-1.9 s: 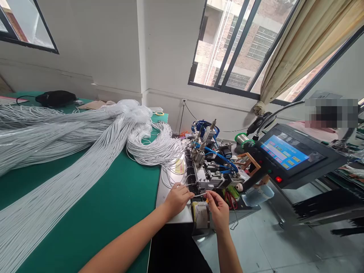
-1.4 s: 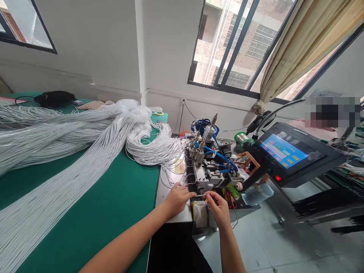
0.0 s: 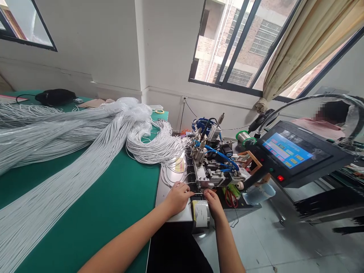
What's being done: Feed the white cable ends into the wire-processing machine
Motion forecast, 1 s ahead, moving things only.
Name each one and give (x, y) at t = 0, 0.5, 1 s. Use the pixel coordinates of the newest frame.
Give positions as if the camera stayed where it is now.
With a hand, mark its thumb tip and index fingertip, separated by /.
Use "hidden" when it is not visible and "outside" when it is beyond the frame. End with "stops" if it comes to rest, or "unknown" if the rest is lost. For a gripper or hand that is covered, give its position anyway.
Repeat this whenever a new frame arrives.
single white cable: (198, 193) (190, 185) (190, 185)
left hand: (187, 195)/(194, 195) (185, 193)/(189, 187) (185, 191)/(187, 185)
right hand: (204, 191)/(205, 196) (210, 198)/(208, 202) (187, 208)/(186, 209)

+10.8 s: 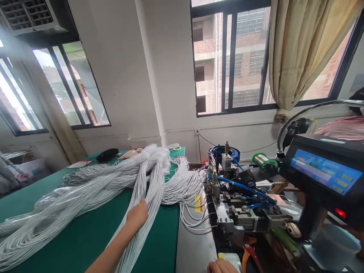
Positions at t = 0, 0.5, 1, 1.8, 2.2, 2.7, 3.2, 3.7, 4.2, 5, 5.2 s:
bundle of white cables: (146, 212) (139, 228) (145, 244) (179, 215) (164, 220) (168, 217) (166, 214) stops
single white cable: hidden hidden hidden hidden hidden hidden (225, 270) (220, 242) (220, 246) (221, 242) (220, 241)
left hand: (147, 207)/(146, 207) (129, 247)/(122, 254) outside (216, 268)/(218, 249) (199, 251)/(200, 245) (206, 254)/(217, 249) (206, 254)/(217, 247) (205, 253)/(215, 239) (205, 251)/(216, 248) (207, 252)/(214, 242) (208, 252)/(214, 241)

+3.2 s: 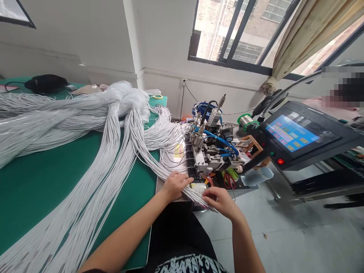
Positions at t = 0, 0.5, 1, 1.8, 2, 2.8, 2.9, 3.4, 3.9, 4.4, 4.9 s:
single white cable: (198, 193) (197, 178) (196, 179) (196, 177) (196, 176) (195, 177) (194, 176) (194, 176) hidden hidden hidden
single white cable: hidden hidden hidden hidden hidden hidden hidden hidden (201, 191) (199, 180) (196, 178)
right hand: (203, 197)/(203, 199) (204, 176)/(203, 180) (205, 173)/(204, 177) (202, 176)/(204, 182) (203, 175)/(204, 181) (202, 175)/(205, 181) (202, 175)/(205, 181) (211, 189)/(210, 193) (209, 192)/(209, 194) (207, 175)/(206, 178) (204, 175)/(202, 174)

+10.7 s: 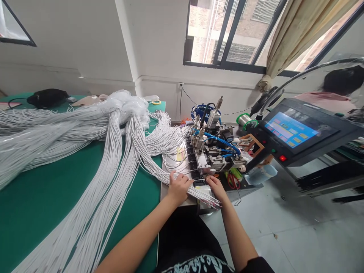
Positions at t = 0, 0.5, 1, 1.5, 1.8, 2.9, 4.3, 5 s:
single white cable: hidden hidden (210, 193) (209, 191) (204, 185) (199, 179) (194, 171) hidden
left hand: (186, 187)/(194, 181) (186, 187)/(193, 180) (188, 187)/(197, 184) (197, 193)/(200, 192) (195, 188)/(193, 191) (188, 189)/(192, 181) (187, 188)/(194, 181) (191, 188)/(198, 182)
right hand: (206, 177)/(208, 183) (214, 189)/(214, 195) (221, 194)/(221, 197) (220, 186)/(218, 185) (216, 180)/(212, 179) (207, 178)/(207, 182) (210, 179)/(210, 185) (212, 183)/(208, 181)

